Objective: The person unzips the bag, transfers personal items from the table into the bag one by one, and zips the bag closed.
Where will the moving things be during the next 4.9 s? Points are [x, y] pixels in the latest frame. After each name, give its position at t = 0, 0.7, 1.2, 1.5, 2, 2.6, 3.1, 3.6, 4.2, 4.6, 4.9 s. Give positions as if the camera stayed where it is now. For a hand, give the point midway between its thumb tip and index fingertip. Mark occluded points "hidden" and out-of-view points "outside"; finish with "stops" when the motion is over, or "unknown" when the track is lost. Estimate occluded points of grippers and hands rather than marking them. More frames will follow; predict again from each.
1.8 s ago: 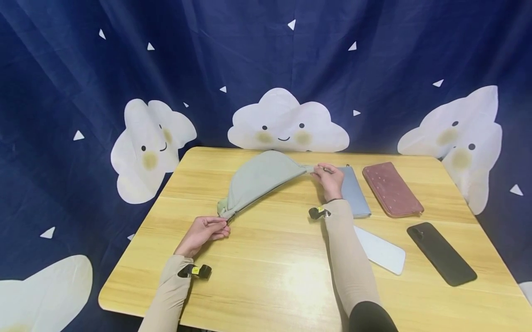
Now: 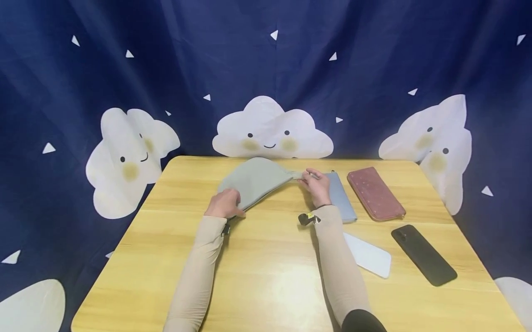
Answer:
light blue wallet: [340, 196] [340, 196] [340, 196] [340, 196] [340, 196] [340, 196] [340, 196] [340, 196] [328, 197] stops
left hand: [239, 211] [235, 205] [239, 198] stops
right hand: [304, 171] [302, 170] [301, 170] [301, 170] [306, 168] [344, 176] [348, 186] [343, 191] [340, 196] stops

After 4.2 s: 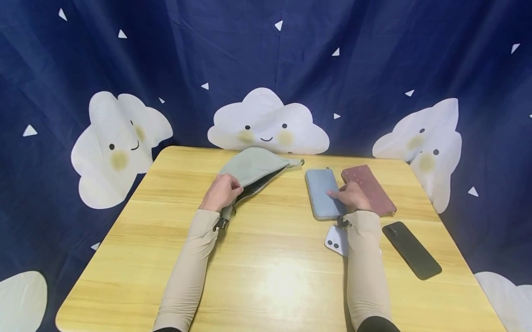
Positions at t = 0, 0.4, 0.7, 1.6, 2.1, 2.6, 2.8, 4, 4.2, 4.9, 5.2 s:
light blue wallet: [324, 194] [324, 193] [324, 193] [320, 191] [317, 185] [309, 184] [306, 185] [288, 194] [285, 195] [275, 192] [271, 190]
right hand: [335, 192] [333, 192] [333, 189] [332, 190] [328, 183] [321, 182] [319, 183] [300, 192] [297, 193] [288, 193] [284, 192]

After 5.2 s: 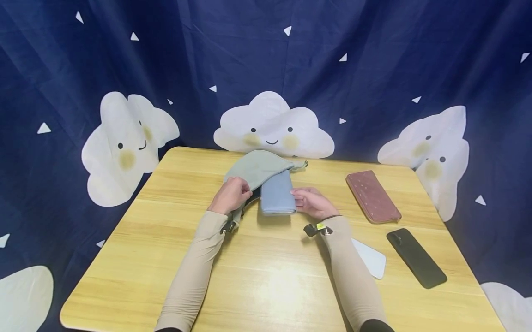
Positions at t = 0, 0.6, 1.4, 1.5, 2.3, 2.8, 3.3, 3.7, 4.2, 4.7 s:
light blue wallet: [277, 192] [272, 191] [273, 190] [273, 190] [271, 192] [272, 193] [272, 193] [272, 195] [270, 200] [270, 201]
left hand: [248, 194] [251, 195] [251, 195] [251, 196] [249, 198] [253, 198] [255, 199] [259, 200] [264, 201] [266, 203]
right hand: [289, 195] [285, 194] [283, 192] [283, 193] [278, 194] [279, 194] [279, 192] [277, 192] stops

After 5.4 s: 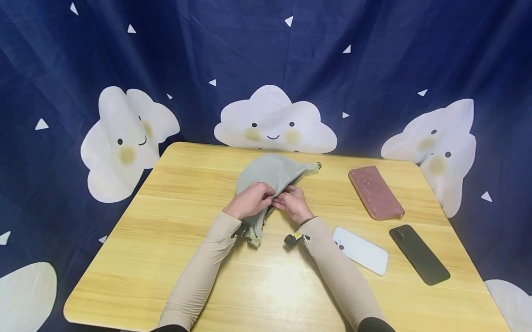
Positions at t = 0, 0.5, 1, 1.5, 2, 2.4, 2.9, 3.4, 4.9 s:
maroon patterned wallet: [376, 193] [376, 193] [376, 193] [376, 193] [376, 193] [376, 193] [375, 193] [374, 194] [354, 189]
right hand: [275, 193] [275, 192] [293, 186] [339, 169] [386, 177] [392, 187] [390, 195] [385, 201] [367, 195]

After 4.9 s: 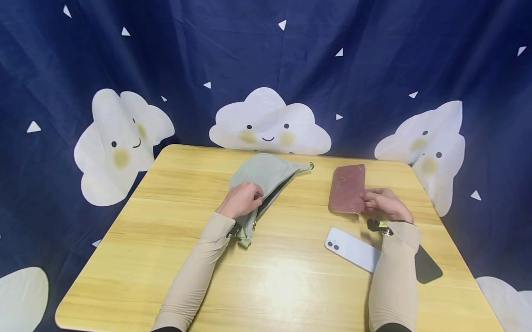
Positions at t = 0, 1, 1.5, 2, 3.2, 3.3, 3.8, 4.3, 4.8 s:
maroon patterned wallet: [347, 189] [331, 183] [321, 186] [315, 192] [299, 193] [297, 192] [286, 190] [277, 189] [275, 189]
right hand: [361, 195] [345, 191] [337, 193] [332, 199] [315, 199] [313, 199] [301, 198] [291, 197] [282, 197]

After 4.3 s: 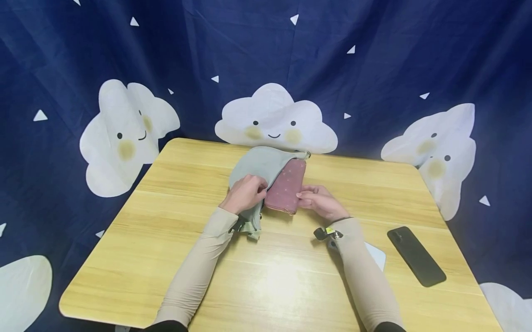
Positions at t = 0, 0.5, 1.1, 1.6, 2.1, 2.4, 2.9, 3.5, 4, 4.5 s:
left hand: [263, 193] [264, 192] [260, 194] [260, 194] [260, 195] [260, 195] [259, 195] [259, 195] [263, 191] [272, 178]
right hand: [296, 195] [288, 195] [286, 194] [291, 186] [287, 187] stops

